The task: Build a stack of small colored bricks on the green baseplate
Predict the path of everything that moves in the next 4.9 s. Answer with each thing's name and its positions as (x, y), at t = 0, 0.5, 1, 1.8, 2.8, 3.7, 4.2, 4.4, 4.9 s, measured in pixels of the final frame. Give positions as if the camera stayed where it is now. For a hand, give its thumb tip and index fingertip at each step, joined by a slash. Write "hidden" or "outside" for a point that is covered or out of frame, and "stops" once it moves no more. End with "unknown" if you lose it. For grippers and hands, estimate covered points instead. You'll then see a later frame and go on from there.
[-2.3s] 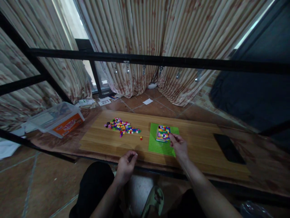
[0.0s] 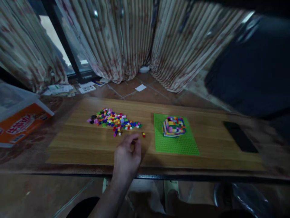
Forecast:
left hand: (139, 141)/(140, 136) (163, 120)/(160, 115) (166, 117)/(168, 118) (158, 120)/(162, 121) (160, 124)/(165, 123) (131, 113)/(130, 112) (106, 112)/(103, 111) (105, 112)/(102, 111) (113, 112)/(112, 111)

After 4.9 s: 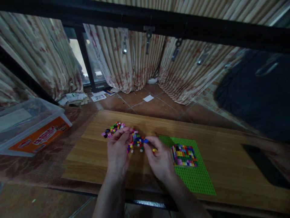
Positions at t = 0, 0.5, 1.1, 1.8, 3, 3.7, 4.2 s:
small blue brick: (146, 141) (196, 134) (181, 144) hidden hidden hidden hidden
small blue brick: hidden hidden hidden hidden hidden (146, 146) (169, 139)
left hand: (132, 131)/(129, 129) (164, 139)/(163, 138) (177, 143)/(181, 142) (181, 142)/(182, 144) (125, 128)/(125, 129) (128, 128)/(128, 129) (154, 133)/(152, 134)
right hand: (146, 146)/(144, 140) (198, 136)/(194, 133) (185, 144)/(179, 134) (184, 144)/(178, 133) (146, 145)/(141, 141) (144, 147)/(142, 146) (169, 142)/(169, 138)

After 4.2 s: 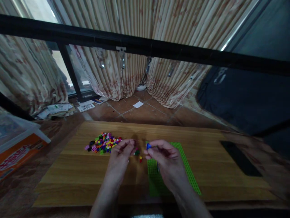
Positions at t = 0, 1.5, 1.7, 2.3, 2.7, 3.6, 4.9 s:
small blue brick: (149, 146) (170, 149) hidden hidden hidden hidden hidden
small blue brick: hidden hidden hidden hidden hidden (125, 151) (134, 150)
left hand: (137, 142)/(136, 142) (168, 147)/(167, 142) (168, 146)/(166, 142) (110, 136)/(112, 136) (97, 140)/(98, 139) (95, 141)/(97, 140) (111, 139)/(112, 138)
right hand: (149, 149)/(150, 146) (171, 149)/(166, 139) (173, 148)/(170, 137) (142, 158)/(137, 156) (126, 153)/(122, 151) (127, 153)/(122, 151) (137, 154)/(131, 149)

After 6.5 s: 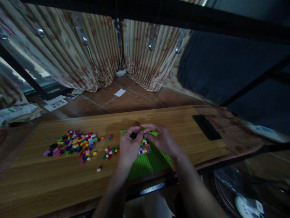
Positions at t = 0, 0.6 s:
left hand: (143, 132)/(143, 129) (112, 130)/(112, 127)
right hand: (145, 135)/(140, 127) (150, 126)/(149, 122)

